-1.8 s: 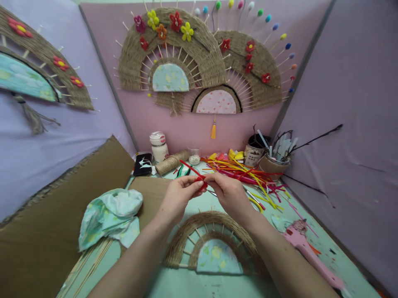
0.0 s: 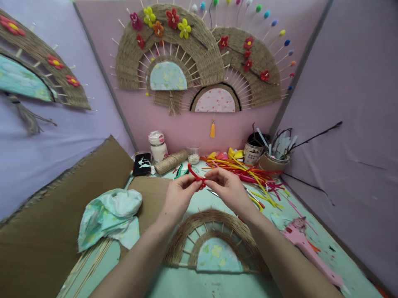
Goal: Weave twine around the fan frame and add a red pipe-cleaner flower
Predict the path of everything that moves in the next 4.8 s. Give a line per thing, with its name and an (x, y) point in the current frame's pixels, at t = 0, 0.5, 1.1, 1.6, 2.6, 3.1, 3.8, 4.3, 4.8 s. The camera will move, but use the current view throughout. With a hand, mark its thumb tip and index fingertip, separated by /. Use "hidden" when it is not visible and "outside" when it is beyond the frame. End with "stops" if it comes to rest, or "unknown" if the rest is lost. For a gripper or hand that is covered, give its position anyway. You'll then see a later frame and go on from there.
red pipe-cleaner flower: (201, 183) (201, 186) (201, 187) (200, 188) (204, 187) (202, 187) (203, 194) (205, 197) (206, 188)
left hand: (204, 181)/(204, 179) (204, 178)/(206, 184) (203, 178)/(204, 186) (201, 178)/(203, 187) (207, 182)/(207, 185) (204, 181)/(205, 184) (208, 188)/(208, 193) (209, 189)/(210, 196) (208, 185)/(208, 185)
right hand: (205, 181)/(205, 178) (206, 183)/(206, 182) (206, 187)/(205, 184) (206, 188)/(204, 187) (206, 180)/(209, 185) (206, 179)/(208, 181) (209, 189)/(211, 195) (210, 192)/(213, 199) (208, 182)/(208, 185)

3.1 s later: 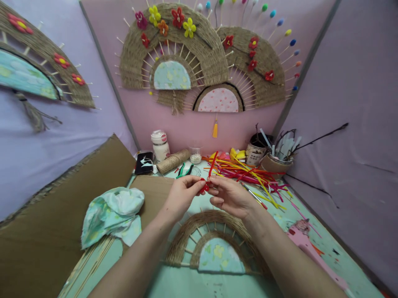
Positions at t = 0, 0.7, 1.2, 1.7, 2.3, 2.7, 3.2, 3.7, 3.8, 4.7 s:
red pipe-cleaner flower: (205, 186) (207, 194) (208, 197) (209, 187) (208, 185) (209, 185) (205, 180) (207, 184) (206, 182) (209, 186)
left hand: (208, 181)/(208, 184) (211, 188)/(211, 192) (212, 189)/(213, 195) (211, 185)/(211, 184) (209, 181)/(206, 178) (210, 182)/(208, 175) (205, 178)/(205, 173) (210, 181)/(207, 180) (210, 181)/(207, 180) (210, 184)/(209, 183)
right hand: (210, 178)/(212, 181) (212, 188)/(215, 195) (213, 192)/(216, 198) (211, 182)/(211, 185) (211, 179)/(211, 178) (212, 178)/(212, 179) (212, 176)/(211, 172) (211, 177)/(210, 180) (212, 176)/(212, 180) (214, 183)/(214, 187)

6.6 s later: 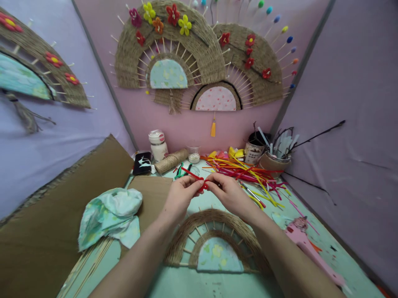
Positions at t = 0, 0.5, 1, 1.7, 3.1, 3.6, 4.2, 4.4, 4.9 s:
red pipe-cleaner flower: (203, 185) (201, 185) (206, 185) (203, 190) (203, 184) (211, 188) (217, 201) (218, 215) (203, 178)
left hand: (205, 180)/(204, 185) (206, 180)/(202, 185) (204, 182)/(205, 184) (204, 185)/(203, 192) (207, 182)/(203, 181) (212, 190)/(214, 186) (217, 203)/(225, 205) (220, 218)/(226, 222) (200, 184)/(203, 174)
right hand: (207, 182)/(205, 188) (207, 184)/(205, 189) (206, 182)/(212, 189) (207, 187)/(208, 193) (208, 178)/(210, 187) (210, 173)/(217, 181) (209, 188)/(213, 187) (207, 197)/(209, 194) (212, 171)/(211, 173)

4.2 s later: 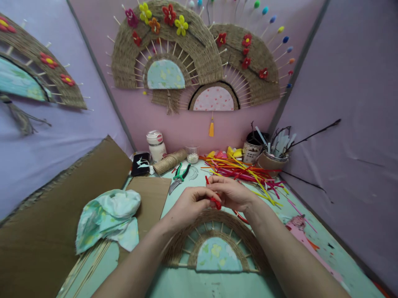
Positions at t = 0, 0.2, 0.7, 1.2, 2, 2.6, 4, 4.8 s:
red pipe-cleaner flower: (215, 201) (216, 215) (201, 178) (200, 177) (199, 179) (199, 182) (199, 181) (199, 177)
left hand: (215, 203)/(223, 205) (218, 218)/(224, 222) (198, 184)/(201, 175) (196, 176)/(198, 173) (200, 179)/(200, 175) (201, 179)/(197, 178) (193, 179)/(195, 177) (193, 177)/(196, 174)
right hand: (207, 188)/(212, 187) (205, 197)/(207, 194) (210, 171)/(210, 173) (204, 178)/(205, 185) (205, 177)/(205, 188) (203, 181)/(198, 183) (204, 181)/(201, 180) (201, 182)/(202, 183)

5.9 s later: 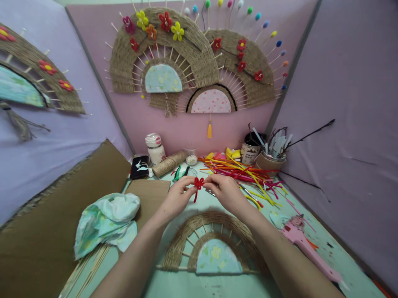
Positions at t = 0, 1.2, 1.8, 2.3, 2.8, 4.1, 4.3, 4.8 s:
right hand: (204, 184)/(203, 188) (206, 187)/(211, 193) (205, 179)/(204, 177) (209, 181)/(205, 182) (206, 186)/(202, 187) (207, 189)/(207, 192) (206, 189)/(206, 192) (210, 180)/(208, 187)

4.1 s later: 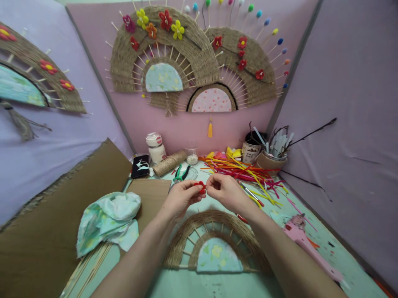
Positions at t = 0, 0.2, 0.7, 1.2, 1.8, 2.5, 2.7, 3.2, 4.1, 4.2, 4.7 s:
red pipe-cleaner flower: (201, 189) (201, 189) (200, 183) (202, 185) (201, 188) (202, 189) (199, 180) (201, 185) (202, 188) (202, 188) (201, 183)
left hand: (205, 185)/(203, 187) (204, 185)/(205, 187) (199, 180)/(203, 182) (201, 182)/(203, 182) (206, 191)/(206, 189) (206, 190)/(208, 193) (202, 184)/(204, 186) (205, 187)/(202, 197) (205, 185)/(206, 186) stops
right hand: (207, 188)/(207, 191) (207, 188)/(207, 191) (210, 179)/(208, 186) (207, 180)/(208, 189) (204, 185)/(207, 194) (204, 184)/(209, 192) (205, 178)/(207, 183) (203, 184)/(200, 188) (204, 183)/(200, 184) stops

